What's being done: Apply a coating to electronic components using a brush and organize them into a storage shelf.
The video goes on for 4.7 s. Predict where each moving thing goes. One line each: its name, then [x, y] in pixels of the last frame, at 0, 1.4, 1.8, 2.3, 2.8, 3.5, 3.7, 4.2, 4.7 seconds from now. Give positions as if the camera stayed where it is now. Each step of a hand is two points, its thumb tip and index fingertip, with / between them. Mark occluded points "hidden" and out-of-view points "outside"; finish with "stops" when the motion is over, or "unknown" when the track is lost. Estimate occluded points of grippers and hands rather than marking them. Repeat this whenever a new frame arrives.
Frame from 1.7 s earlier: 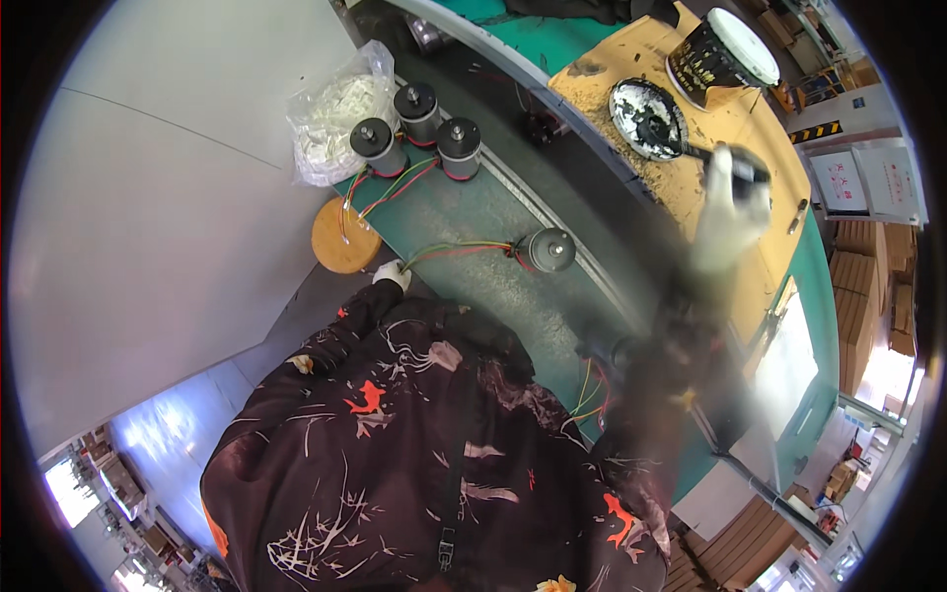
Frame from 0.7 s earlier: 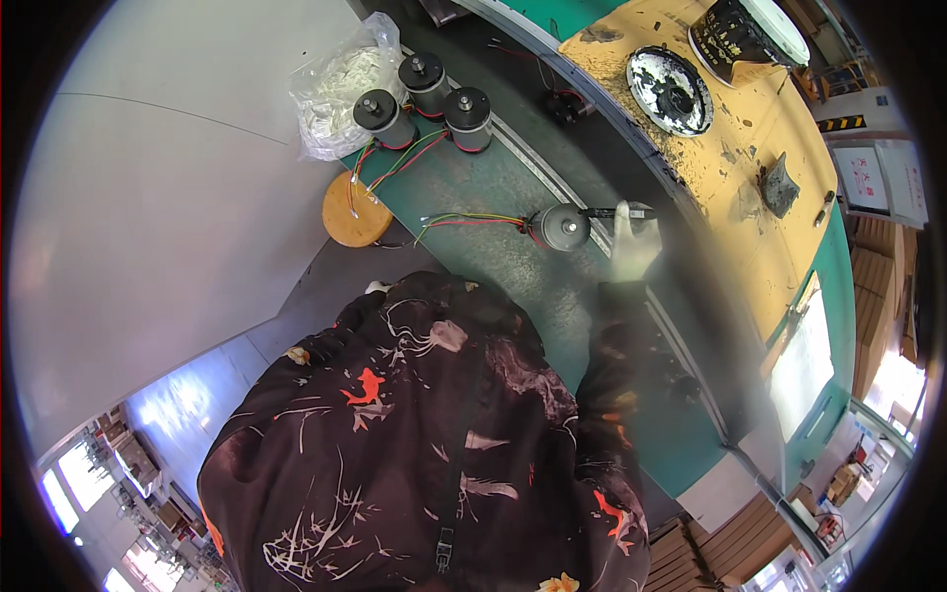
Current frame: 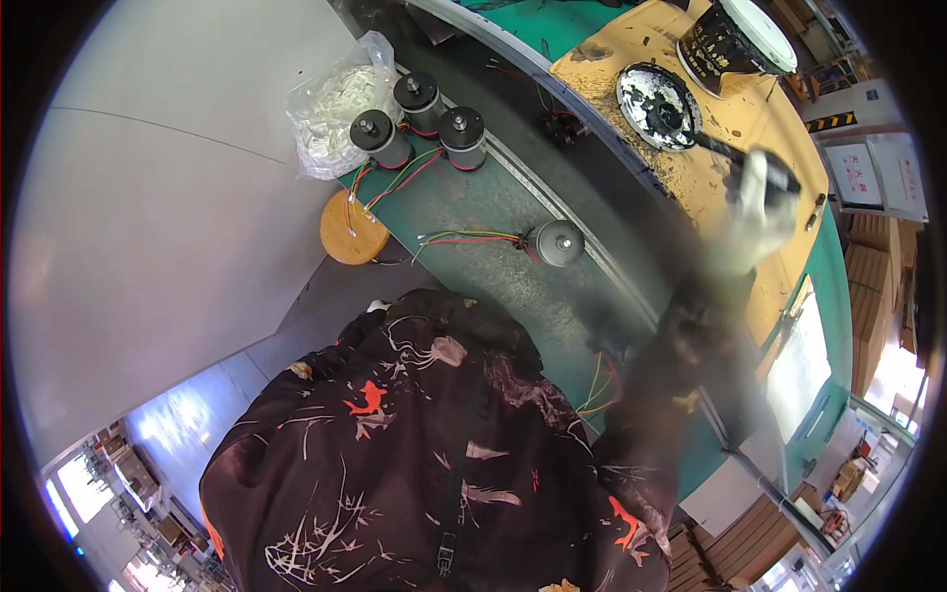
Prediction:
black-handled coating brush: [735, 155] [599, 270] [690, 293] [757, 232] [762, 237] [777, 246] [775, 250] [770, 251] [773, 242]
grey cylindrical motor with wires: [555, 243] [555, 243] [555, 243] [485, 217] [426, 169] stops
grey cylindrical motor with wires: [564, 127] [564, 127] [564, 127] [564, 127] [564, 127] [591, 184] [597, 197] [537, 234] [547, 250]
right hand: [757, 159]/[756, 161] [609, 263]/[614, 265] [710, 290]/[703, 285] [790, 239]/[774, 232] [791, 247]/[781, 234] [800, 265]/[789, 249] [800, 266]/[791, 249] [798, 263]/[791, 246] [797, 250]/[789, 231]

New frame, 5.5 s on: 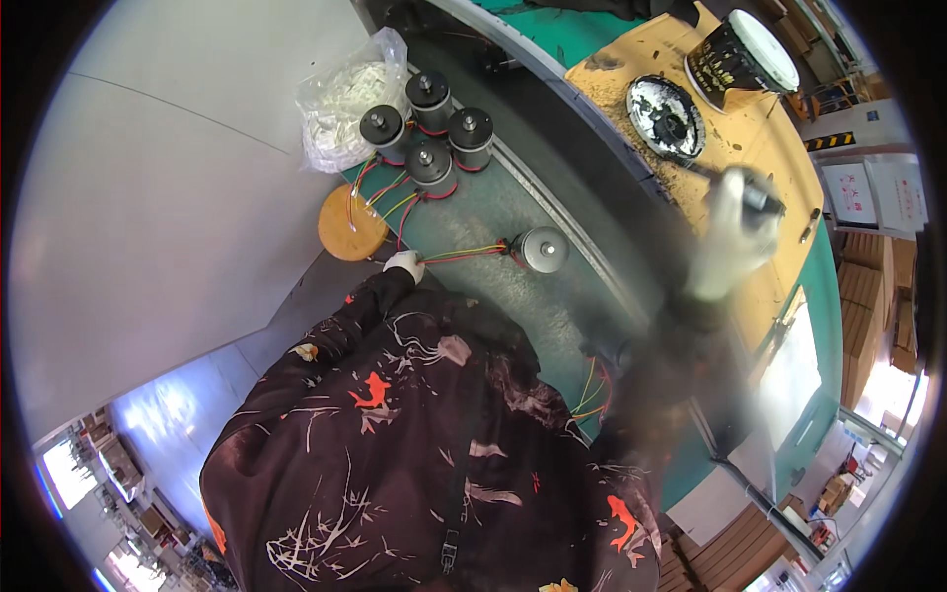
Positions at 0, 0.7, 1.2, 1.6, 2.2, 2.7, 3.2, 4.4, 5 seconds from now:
black-handled coating brush: [721, 179] [568, 268] [570, 269] [569, 268] [639, 315] [654, 395] [667, 398] [716, 140] [590, 244]
grey cylindrical motor with wires: [540, 250] [540, 250] [540, 250] [540, 250] [541, 239] [521, 178] [514, 181] stops
grey cylindrical motor with wires: [596, 330] [596, 330] [596, 330] [596, 330] [596, 330] [596, 330] [624, 353] [550, 262] [550, 262]
left hand: [424, 266]/[418, 264] [419, 270]/[414, 267] [419, 270]/[414, 269] [415, 265]/[411, 260] [544, 260]/[546, 212] [534, 196]/[530, 150] [613, 368]/[642, 336] [397, 279]/[377, 257] [396, 291]/[388, 292]
right hand: [722, 170]/[731, 171] [573, 261]/[576, 262] [570, 260]/[573, 262] [571, 263]/[575, 264] [666, 321]/[653, 317] [672, 414]/[665, 403] [691, 432]/[688, 420] [725, 135]/[732, 143] [596, 234]/[603, 240]

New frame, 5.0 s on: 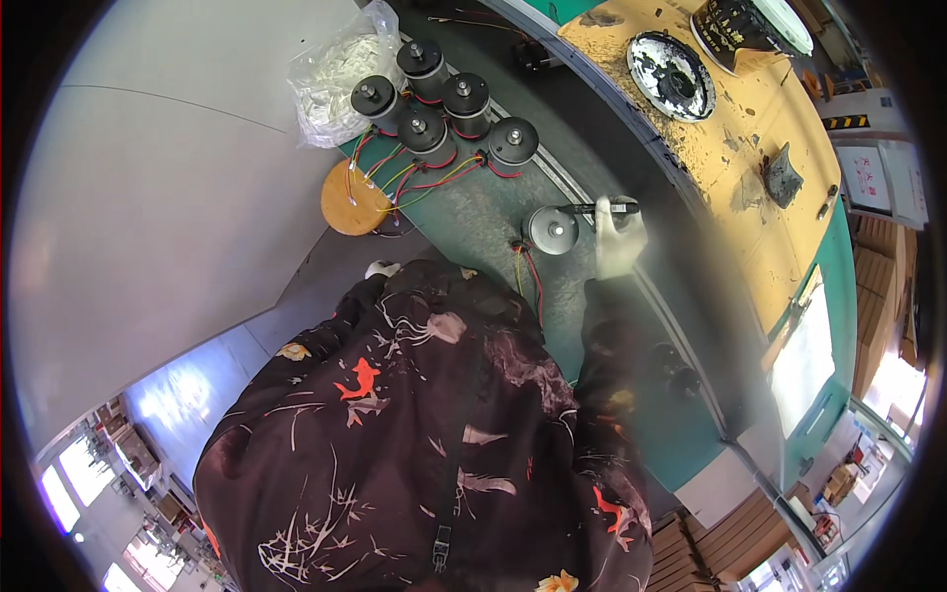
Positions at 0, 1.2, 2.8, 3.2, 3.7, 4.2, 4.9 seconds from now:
black-handled coating brush: [595, 209] [724, 93] [602, 225] [748, 266] [765, 191] stops
grey cylindrical motor with wires: [512, 147] [512, 147] [512, 147] [512, 147] [512, 147] [511, 145] [497, 294]
grey cylindrical motor with wires: [550, 231] [550, 231] [550, 231] [550, 231] [550, 231] [522, 241] [377, 534]
left hand: [400, 264]/[393, 266] [403, 266]/[399, 269] [400, 268]/[395, 270] [398, 266]/[394, 266] [434, 206]/[432, 210] [496, 109]/[511, 123] [497, 269]/[496, 265]
right hand: [601, 199]/[608, 204] [732, 82]/[737, 91] [613, 217]/[618, 221] [730, 256]/[745, 244] [628, 246]/[623, 249] [529, 236]/[535, 226] [362, 540]/[386, 533]

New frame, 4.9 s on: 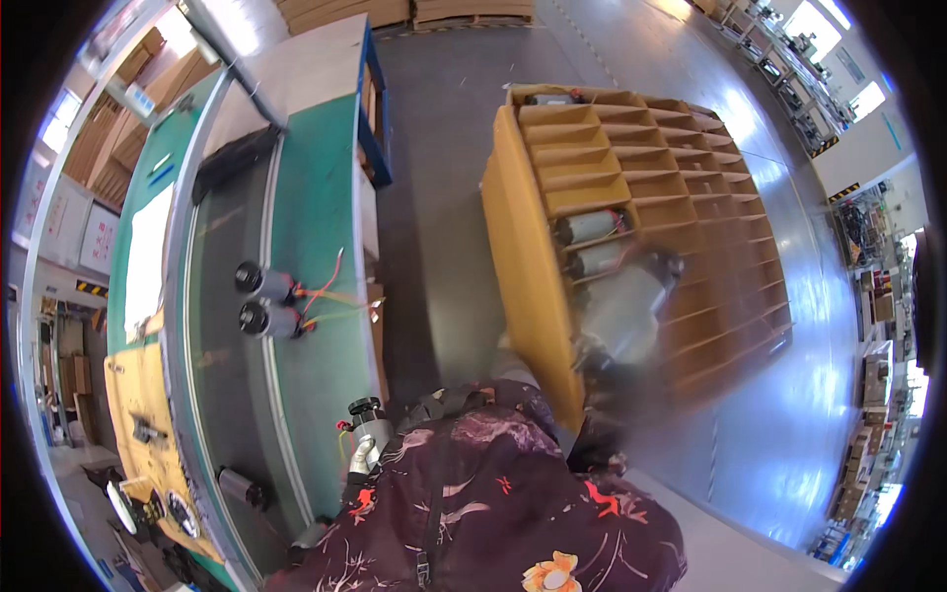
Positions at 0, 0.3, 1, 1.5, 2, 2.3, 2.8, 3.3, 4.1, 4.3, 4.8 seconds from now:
grey cylindrical motor with wires: [368, 425] [444, 268] [578, 173] [588, 175] [577, 180] stops
grey cylindrical motor with wires: [627, 308] [647, 282] [593, 197] [597, 219] [581, 211] stops
left hand: [365, 433]/[373, 428] [439, 277]/[436, 271] [583, 183]/[568, 179] [608, 191]/[592, 188] [571, 217]/[562, 219] [554, 227]/[548, 229] [565, 225]/[552, 229] [554, 227]/[552, 230] [564, 241]/[566, 231] [569, 203]/[575, 187] [555, 217]/[558, 206]
right hand: [651, 313]/[625, 290] [661, 277]/[648, 268] [600, 188]/[601, 200] [580, 213]/[580, 223] [608, 198]/[610, 182] [583, 227]/[579, 210] [577, 236]/[578, 233] [577, 233]/[576, 219] [595, 178]/[599, 174] [587, 196]/[589, 193] [583, 211]/[587, 213]

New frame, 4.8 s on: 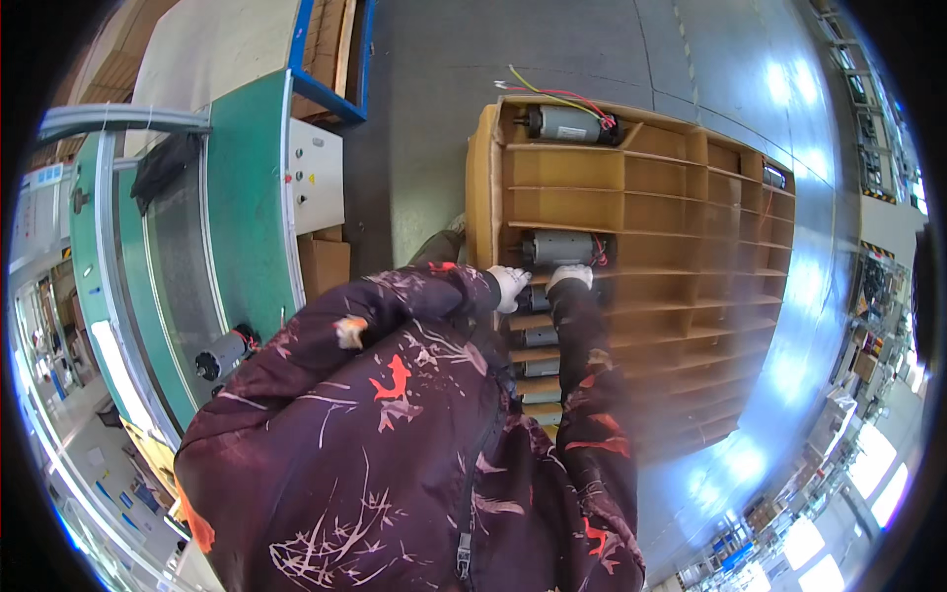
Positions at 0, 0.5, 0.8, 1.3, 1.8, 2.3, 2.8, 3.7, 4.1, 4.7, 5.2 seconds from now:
grey cylindrical motor with wires: hidden [304, 520] [304, 520] [304, 520] [312, 495] [372, 454] [517, 436] [605, 232] [589, 221] [594, 205] [557, 210]
grey cylindrical motor with wires: hidden [285, 507] [285, 507] [285, 507] [285, 507] [292, 500] [324, 428] [574, 180] [579, 187] [576, 179] [562, 166]
left hand: [512, 306]/[526, 279] [400, 342]/[389, 320] [346, 413]/[344, 413] [338, 469]/[336, 484] [334, 491]/[339, 483] [290, 491]/[286, 482] [326, 417]/[332, 410] [566, 193]/[557, 181] [574, 205]/[565, 183] [572, 194]/[571, 172] [528, 256]/[540, 230]
right hand: [557, 285]/[564, 279] [553, 295]/[561, 275] [420, 308]/[416, 294] [294, 463]/[308, 463] [306, 464]/[315, 468] [394, 417]/[388, 392] [566, 418]/[551, 384] [608, 239]/[596, 230] [593, 220]/[581, 235] [607, 225]/[627, 236] [558, 237]/[565, 227]

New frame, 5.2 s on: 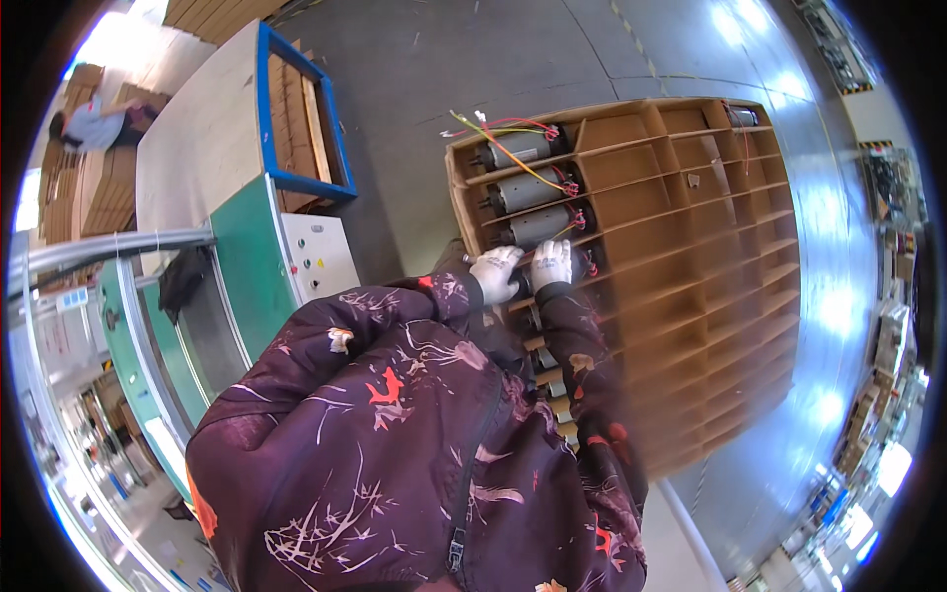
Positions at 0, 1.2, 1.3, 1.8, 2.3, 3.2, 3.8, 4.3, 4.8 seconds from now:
left hand: [516, 282]/[521, 255] [516, 235]/[520, 214] [514, 236]/[519, 215] [518, 248]/[514, 227] [505, 214]/[504, 193] [439, 237]/[434, 219] [372, 352]/[368, 356] [398, 343]/[393, 343] [420, 437]/[423, 436]
right hand: [541, 255]/[545, 243] [536, 225]/[536, 216] [533, 227]/[531, 217] [522, 205]/[522, 198] [528, 178]/[530, 167] [514, 178]/[514, 168] [559, 130]/[562, 134] outside [329, 416]/[337, 415]

